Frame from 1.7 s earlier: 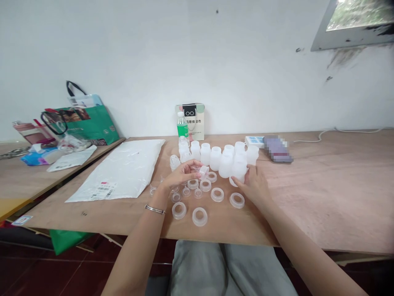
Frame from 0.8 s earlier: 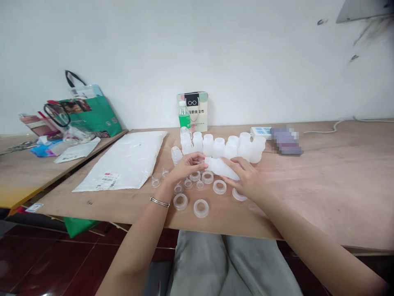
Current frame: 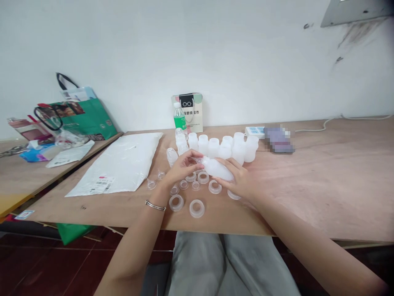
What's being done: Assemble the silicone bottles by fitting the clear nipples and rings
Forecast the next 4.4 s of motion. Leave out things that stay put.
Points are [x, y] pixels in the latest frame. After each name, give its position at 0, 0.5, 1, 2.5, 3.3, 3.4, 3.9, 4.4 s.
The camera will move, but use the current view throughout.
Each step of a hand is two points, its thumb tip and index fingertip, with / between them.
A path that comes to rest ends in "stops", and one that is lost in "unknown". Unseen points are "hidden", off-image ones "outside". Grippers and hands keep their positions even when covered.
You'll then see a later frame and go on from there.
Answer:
frosted silicone bottle: [219, 169] [218, 170] [218, 172] [218, 173] [220, 170] [219, 170] [188, 144] [194, 146]
ring with clear nipple fitted: [205, 163] [204, 164] [205, 166] [204, 161] [208, 159] [208, 159] [177, 145] [183, 142]
clear dome cap: [171, 154] [171, 154] [171, 154] [191, 151] [203, 155] [203, 155] [170, 144] [179, 140]
left hand: [205, 166]/[203, 157] [204, 162]/[205, 164] [205, 166]/[205, 163] [190, 153]/[189, 143] [215, 175]/[205, 148] [216, 174]/[205, 147] [196, 154]/[164, 136] [202, 154]/[195, 136]
right hand: [216, 176]/[215, 160] [215, 177]/[214, 160] [215, 178]/[214, 162] [214, 177]/[211, 165] [217, 175]/[215, 163] [216, 175]/[214, 164] [224, 166]/[229, 153] [240, 156]/[244, 148]

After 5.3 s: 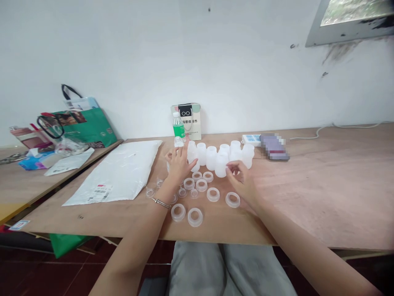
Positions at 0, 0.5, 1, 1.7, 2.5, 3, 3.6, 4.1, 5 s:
translucent screw ring: [213, 195] [213, 194] [206, 173] [204, 174] [206, 173] [207, 177] [204, 184] [206, 186] [201, 182]
clear silicone nipple: [194, 194] [194, 191] [195, 167] [201, 173] [205, 173] [206, 177] [204, 185] [207, 186] [202, 181]
left hand: [197, 159]/[188, 142] [196, 199]/[198, 192] [197, 168]/[203, 157] [205, 170]/[204, 168] [210, 181]/[208, 175] [213, 187]/[210, 178] [215, 192]/[208, 176] [216, 193]/[208, 178] [208, 190]/[206, 174]
right hand: [227, 170]/[226, 167] [212, 201]/[209, 193] [212, 174]/[207, 168] [211, 172]/[208, 169] [213, 176]/[209, 171] [214, 176]/[212, 177] [214, 184]/[216, 188] [214, 183]/[215, 187] [214, 177]/[214, 182]

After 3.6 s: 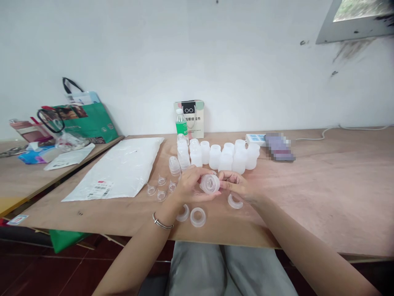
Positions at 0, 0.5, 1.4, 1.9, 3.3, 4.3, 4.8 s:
frosted silicone bottle: [226, 159] [226, 159] [226, 159] [227, 161] [219, 182] [216, 180] [222, 187]
translucent screw ring: [210, 183] [212, 185] [207, 181] [200, 172] [209, 168] [206, 168] [213, 168]
clear silicone nipple: [210, 184] [213, 185] [208, 180] [202, 168] [206, 163] [202, 164] [209, 160]
left hand: [220, 191]/[214, 175] [222, 193]/[214, 177] [213, 190]/[211, 173] [205, 179]/[200, 161] [211, 177]/[204, 166] [212, 168]/[201, 167] [198, 161]/[197, 149]
right hand: [220, 183]/[221, 187] [219, 183]/[220, 186] [220, 176]/[218, 181] [225, 164]/[229, 158] [212, 186]/[219, 172] [207, 185]/[215, 170] [222, 179]/[218, 174]

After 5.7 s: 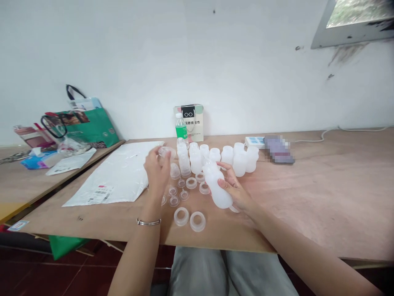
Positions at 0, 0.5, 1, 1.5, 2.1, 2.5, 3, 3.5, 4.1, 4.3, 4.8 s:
frosted silicone bottle: [219, 188] [216, 192] [215, 189] [186, 170] [167, 158] stops
translucent screw ring: [211, 170] [206, 174] [206, 171] [182, 158] [165, 149] stops
clear silicone nipple: [209, 164] [201, 167] [203, 163] hidden hidden hidden hidden hidden hidden hidden hidden
translucent screw ring: [205, 188] [205, 188] [205, 188] [205, 188] [205, 188] [205, 188] [205, 183] [209, 175] [209, 179] [208, 179] [206, 180]
clear silicone nipple: [184, 194] [184, 194] [184, 194] [184, 194] [184, 194] [184, 194] [184, 194] [198, 167] [206, 178] stops
clear dome cap: [164, 153] [199, 164] [201, 162] [180, 152] [164, 145] stops
left hand: [169, 153]/[162, 147] [200, 173]/[198, 158] [214, 184]/[204, 157] unknown
right hand: [218, 179]/[217, 164] [212, 185]/[213, 174] [214, 182]/[216, 176] [218, 175]/[221, 170] [227, 165]/[229, 164] [216, 175]/[214, 174] [208, 190]/[207, 190] [214, 177]/[214, 174] [217, 181]/[209, 173] [218, 180]/[210, 175] [211, 182]/[209, 179]

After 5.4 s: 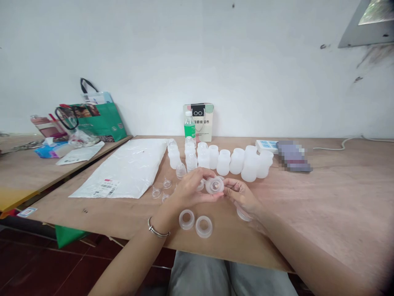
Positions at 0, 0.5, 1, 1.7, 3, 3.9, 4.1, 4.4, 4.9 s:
frosted silicone bottle: [250, 165] [250, 165] [250, 165] [235, 174] [232, 196] [233, 197] stops
translucent screw ring: [215, 186] [215, 186] [206, 177] [204, 169] [222, 178] stops
clear silicone nipple: [215, 186] [216, 186] [207, 173] [202, 164] [218, 172] stops
left hand: [221, 196]/[215, 180] [221, 197]/[218, 178] [208, 180]/[214, 168] [202, 168]/[206, 159] [222, 186]/[228, 170] [212, 182]/[216, 161] [220, 193]/[220, 164] [220, 191]/[221, 165] [220, 188]/[222, 167]
right hand: [221, 188]/[219, 189] [220, 188]/[220, 188] [249, 164]/[258, 154] [232, 176]/[245, 165] [224, 193]/[223, 178] [229, 197]/[226, 176] [227, 197]/[225, 176] [228, 197]/[223, 178] [229, 196]/[224, 179]

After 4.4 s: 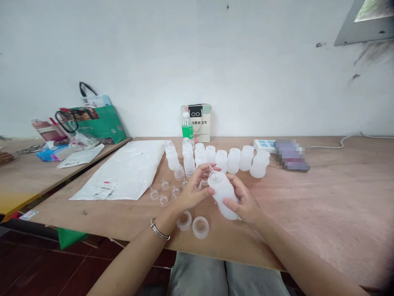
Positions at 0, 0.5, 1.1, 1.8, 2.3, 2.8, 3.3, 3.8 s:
frosted silicone bottle: [227, 199] [227, 200] [229, 187] [228, 187] [226, 189] [226, 191] [244, 168] [243, 169]
translucent screw ring: [217, 181] [218, 181] [224, 169] [217, 171] [216, 172] [218, 175] [251, 155] [247, 157]
clear silicone nipple: [214, 174] [214, 174] [221, 162] [214, 165] [211, 165] [213, 170] hidden hidden
clear dome cap: [179, 171] [179, 171] [176, 167] [175, 160] [209, 164] [213, 169] [254, 150] [249, 151]
left hand: [213, 192]/[216, 166] [214, 189]/[217, 168] [177, 160]/[179, 156] [180, 159]/[174, 150] [212, 167]/[213, 155] [218, 177]/[216, 156] [204, 165]/[204, 149] [207, 167]/[210, 166]
right hand: [221, 198]/[218, 179] [222, 197]/[219, 180] [225, 183]/[226, 166] [219, 185]/[220, 170] [219, 189]/[224, 172] [219, 190]/[223, 172] [235, 168]/[244, 159] [233, 169]/[249, 160]

